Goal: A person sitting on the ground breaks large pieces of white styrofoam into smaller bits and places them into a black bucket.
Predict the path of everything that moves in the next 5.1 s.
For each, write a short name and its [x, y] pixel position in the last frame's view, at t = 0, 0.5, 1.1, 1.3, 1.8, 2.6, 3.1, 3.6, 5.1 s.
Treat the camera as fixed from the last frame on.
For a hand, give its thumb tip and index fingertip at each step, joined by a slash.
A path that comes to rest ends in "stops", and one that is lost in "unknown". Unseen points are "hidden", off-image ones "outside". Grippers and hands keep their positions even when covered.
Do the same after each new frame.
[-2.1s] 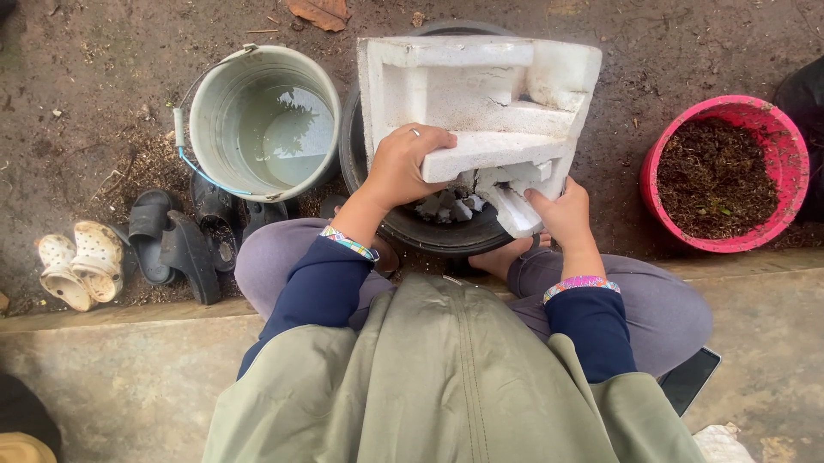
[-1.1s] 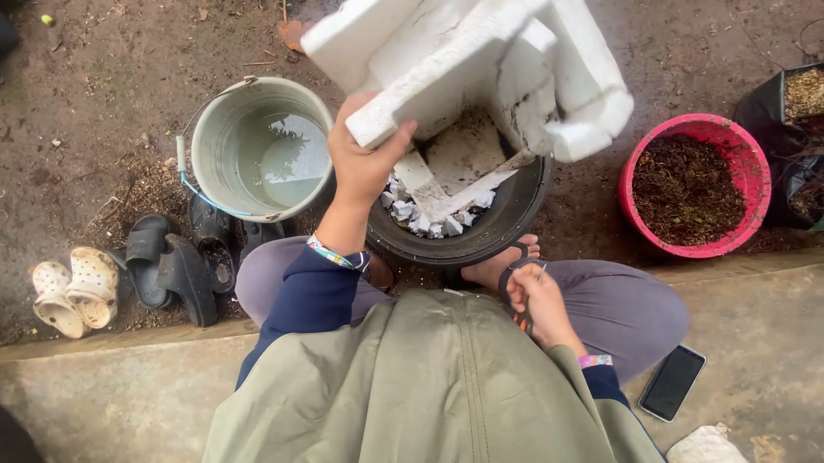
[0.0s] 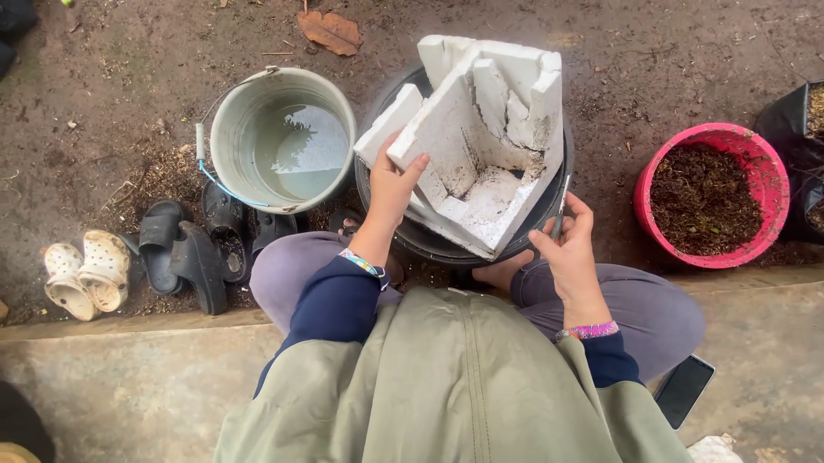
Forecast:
large white styrofoam packaging block: [474, 141] [472, 146] [472, 159] [467, 161] [463, 159] [461, 167] [463, 167] [464, 167] [481, 162]
small scissors: [561, 212] [542, 206] [481, 140] [476, 138] [470, 129] [463, 121] [469, 118] [474, 128] [528, 182]
left hand: [431, 157]/[405, 133] [444, 136]/[428, 99] [451, 136]/[440, 113] [452, 138]/[436, 118] [446, 137]/[433, 127] [447, 143]/[434, 127] [449, 142]/[433, 128] [448, 139]/[434, 126] [471, 139]/[484, 85]
right hand: [532, 232]/[566, 196] [539, 224]/[540, 190] [487, 152]/[483, 131] [479, 149]/[478, 133] [470, 145]/[473, 135] [459, 121]/[474, 125] [464, 120]/[471, 124] [474, 133]/[483, 135] [524, 183]/[527, 171]

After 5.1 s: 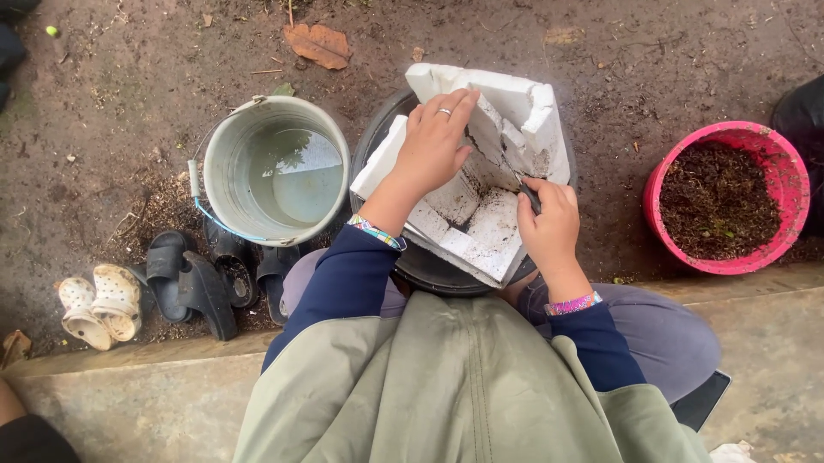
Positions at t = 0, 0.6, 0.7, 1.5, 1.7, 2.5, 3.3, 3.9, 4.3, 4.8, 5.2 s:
large white styrofoam packaging block: [476, 174] [475, 173] [476, 173] [475, 175] [475, 175] [477, 173] [474, 175] [474, 175] [490, 103] [527, 42] [512, 54]
small scissors: [527, 192] [510, 200] [510, 200] [510, 203] [510, 203] [505, 199] [595, 171] [591, 91] [666, 22] outside [682, 44]
small white styrofoam slab: hidden hidden hidden hidden hidden [472, 147] [418, 129] [449, 146] [397, 111] [381, 110] [381, 112]
left hand: [464, 150]/[474, 94] [465, 150]/[471, 92] [464, 149]/[472, 93] [463, 139]/[468, 108] [466, 140]/[467, 114] [467, 169]/[467, 153] [397, 144]/[397, 134] [422, 154]/[419, 144] [375, 144]/[366, 117] [359, 138]/[357, 118] [362, 138]/[358, 119]
right hand: [522, 193]/[524, 180] [509, 203]/[511, 189] [509, 203]/[510, 187] [508, 204]/[511, 189] [508, 204]/[511, 190] [502, 195]/[505, 184] [579, 194]/[564, 175] [532, 124]/[564, 108] [592, 53]/[625, 28] [670, 5]/[705, 3] [610, 46]/[643, 57]

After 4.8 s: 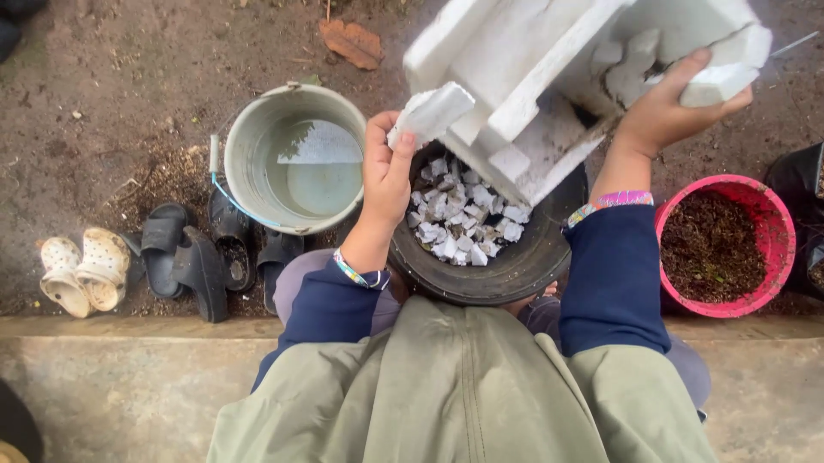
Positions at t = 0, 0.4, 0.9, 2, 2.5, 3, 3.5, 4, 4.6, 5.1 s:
large white styrofoam packaging block: [573, 71] [552, 80] [556, 84] [553, 102] [555, 123] [558, 148] [594, 180] [544, 191] [522, 183] [530, 176]
small scissors: [783, 49] [711, 95] [716, 93] [696, 164] [624, 210] [683, 227] [800, 138] [652, 86] [655, 127] [600, 232]
small white styrofoam slab: [431, 113] [429, 115] [429, 117] [463, 124] [433, 97] [459, 132] [471, 186] [465, 232] [457, 205] [465, 188]
left hand: [406, 137]/[405, 118] [407, 137]/[405, 119] [408, 138]/[406, 120] [432, 138]/[438, 122] [406, 112]/[419, 108] [429, 146]/[437, 126] [443, 184]/[453, 180] [445, 227]/[446, 213] [443, 202]/[439, 189] [455, 186]/[447, 177]
right hand: [709, 57]/[741, 60] [644, 87]/[673, 101] [639, 83]/[672, 92] [613, 147]/[676, 171] [542, 200]/[588, 209] [567, 231]/[655, 223] [666, 209]/[733, 160] [604, 143]/[629, 106] [611, 154]/[624, 140] [579, 239]/[585, 237]

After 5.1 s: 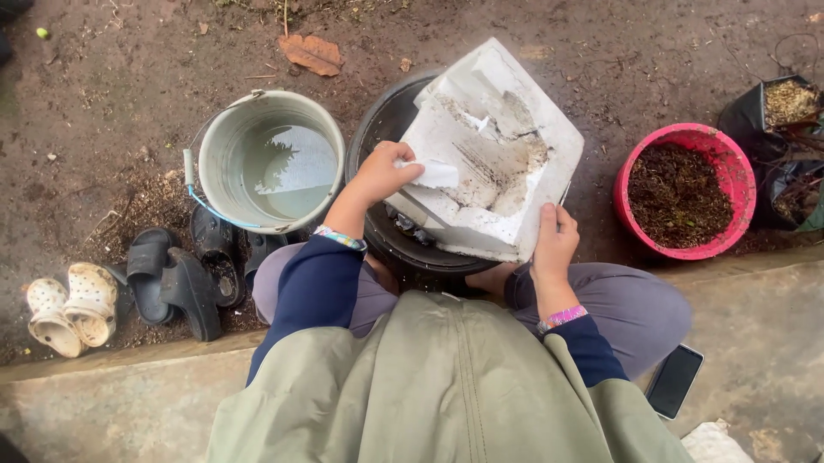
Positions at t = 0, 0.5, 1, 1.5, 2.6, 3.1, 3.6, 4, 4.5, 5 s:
large white styrofoam packaging block: [489, 154] [556, 128] [578, 116] [688, 115] [626, 161] stops
small scissors: [563, 199] [725, 179] [785, 102] hidden [705, 236] [599, 211] [526, 226] [481, 235] [436, 245] [436, 245]
small white styrofoam slab: [430, 174] [465, 194] [507, 195] [480, 193] [466, 174] [449, 159] [434, 162] [432, 160] [433, 164] [449, 190]
left hand: [420, 173]/[413, 166] [446, 205]/[435, 191] [495, 210]/[491, 185] [463, 205]/[461, 185] [449, 185]/[447, 168] [434, 173]/[430, 156] [422, 175]/[418, 156] [421, 171]/[416, 152] [422, 176]/[415, 163] [440, 201]/[435, 188]
right hand: [544, 209]/[550, 206] [649, 196]/[688, 171] [660, 108]/[737, 89] [781, 135]/[803, 169] [653, 205]/[697, 220] [588, 212]/[598, 184] [440, 253]/[441, 247] [423, 256]/[432, 248] [425, 232]/[431, 216] [461, 200]/[460, 184]

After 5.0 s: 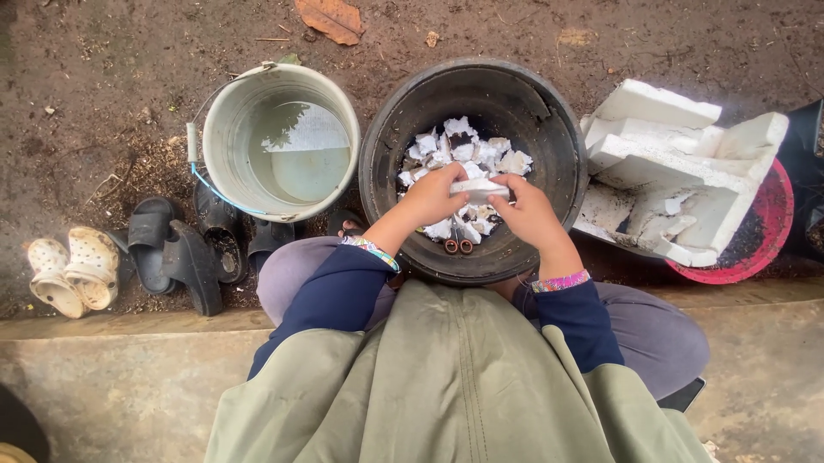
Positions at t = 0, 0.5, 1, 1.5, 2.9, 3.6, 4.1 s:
small white styrofoam slab: [479, 188] [473, 197] [472, 200] [470, 204] [474, 195] [464, 184] [457, 175]
left hand: [468, 199]/[463, 183] [465, 208]/[464, 190] [461, 209]/[461, 192] [458, 213]/[459, 195] [472, 208]/[466, 189] [465, 195]/[453, 190] [458, 190]/[454, 178]
right hand: [491, 200]/[492, 182] [480, 210]/[482, 189] [486, 218]/[490, 196] [485, 222]/[489, 196] [480, 206]/[484, 185] [472, 196]/[482, 185] [488, 181]/[505, 166]

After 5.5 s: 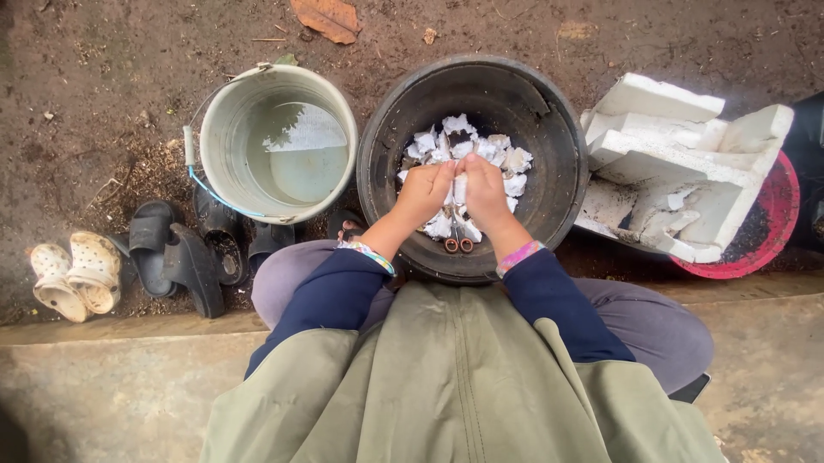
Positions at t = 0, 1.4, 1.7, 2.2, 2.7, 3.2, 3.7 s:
small scissors: [457, 238] [446, 235] [459, 220] [506, 226] [548, 210] [579, 254] hidden
left hand: [456, 165]/[452, 188] [451, 212]/[444, 191] [451, 211]/[442, 192] [458, 216]/[452, 194] [456, 243]/[453, 221] [481, 271]/[487, 248] [484, 284]/[500, 261]
right hand: [469, 153]/[461, 179] [446, 244]/[456, 234] [459, 233]/[463, 223] [500, 231]/[500, 211] [532, 231]/[537, 208] [559, 272]/[574, 258] [522, 268]/[539, 260]

